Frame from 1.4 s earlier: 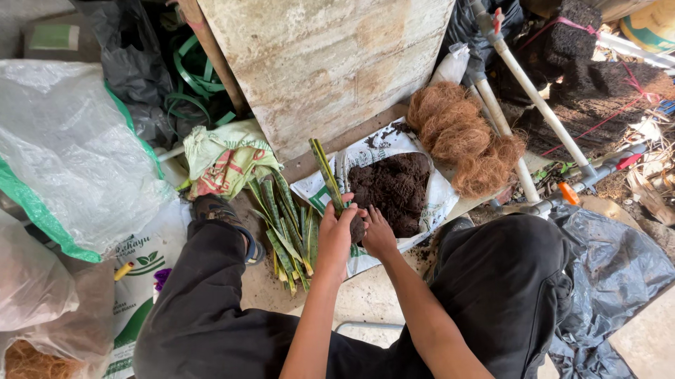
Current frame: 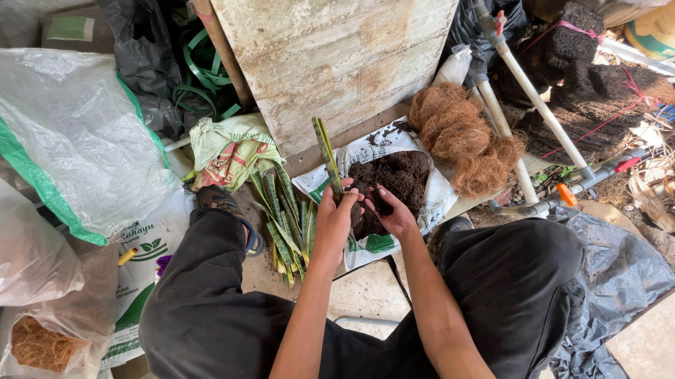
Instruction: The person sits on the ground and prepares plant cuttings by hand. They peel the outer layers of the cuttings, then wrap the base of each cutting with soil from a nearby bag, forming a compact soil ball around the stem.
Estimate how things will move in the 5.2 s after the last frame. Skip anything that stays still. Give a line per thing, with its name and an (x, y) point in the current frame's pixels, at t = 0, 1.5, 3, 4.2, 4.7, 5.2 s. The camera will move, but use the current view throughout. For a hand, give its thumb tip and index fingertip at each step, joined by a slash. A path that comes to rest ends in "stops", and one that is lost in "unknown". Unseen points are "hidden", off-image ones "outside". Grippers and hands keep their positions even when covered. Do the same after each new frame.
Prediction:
green plant cutting with soil ball: (341, 194) (344, 150) (415, 143) (418, 151) (410, 154) (419, 152)
left hand: (355, 191)/(353, 182) (365, 164)/(358, 151) (397, 156)/(397, 150) (373, 149)/(399, 157) (367, 142)/(387, 148) (366, 145)/(392, 147)
right hand: (381, 188)/(374, 182) (397, 143)/(395, 139) (450, 126)/(401, 129) (403, 138)/(400, 160) (400, 139)/(398, 150) (414, 140)/(407, 152)

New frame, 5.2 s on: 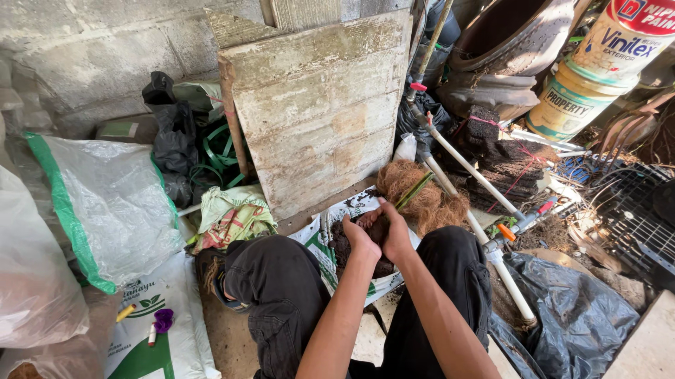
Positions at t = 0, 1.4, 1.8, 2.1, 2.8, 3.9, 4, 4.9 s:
green plant cutting with soil ball: (388, 215) (382, 215) (381, 216) (374, 215) (374, 211) (379, 215) stops
right hand: (381, 202)/(377, 213) (370, 203)/(370, 218) (373, 205)/(371, 217) (365, 208)/(359, 209) (372, 207)/(364, 208) (368, 203)/(366, 213) (370, 203)/(374, 219) (363, 209)/(366, 219)

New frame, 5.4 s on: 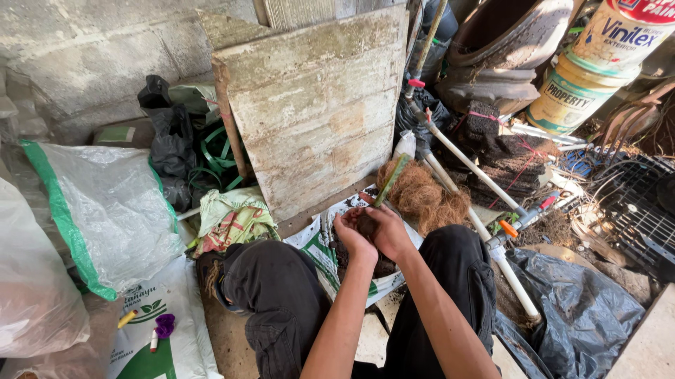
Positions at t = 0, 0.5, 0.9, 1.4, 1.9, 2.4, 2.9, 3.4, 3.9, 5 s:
green plant cutting with soil ball: (376, 207) (379, 216) (367, 212) (379, 231) (364, 230) (376, 235) (367, 221) (370, 222) (370, 218) (372, 230)
left hand: (336, 215)/(355, 213) (340, 216)/(357, 215) (330, 210)/(352, 206) (334, 215)/(355, 220) (321, 218)/(344, 220) (334, 222)/(352, 226) (329, 213)/(349, 215) (334, 211)/(353, 216) (330, 207)/(351, 209) (326, 211)/(351, 208)
right hand: (370, 208)/(365, 203) (368, 202)/(369, 212) (363, 213)/(359, 208) (363, 219)/(372, 234) (356, 232)/(354, 227) (369, 216)/(369, 234) (369, 219)/(360, 214) (371, 219)/(363, 221) (375, 220)/(363, 222) (353, 235)/(350, 232)

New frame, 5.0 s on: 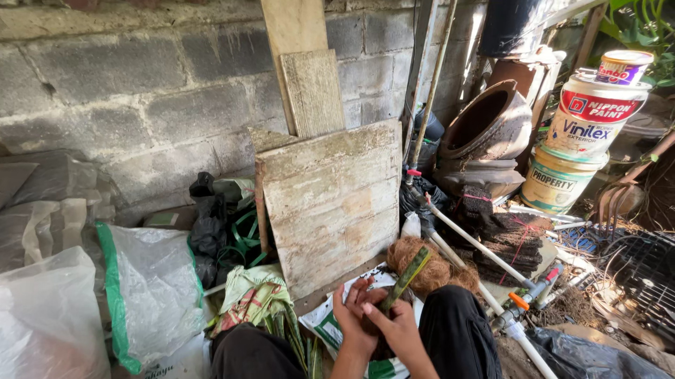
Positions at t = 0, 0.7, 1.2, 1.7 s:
right hand: (366, 309)/(363, 307) (373, 296)/(360, 295) (389, 288)/(389, 316) (378, 295)/(359, 294)

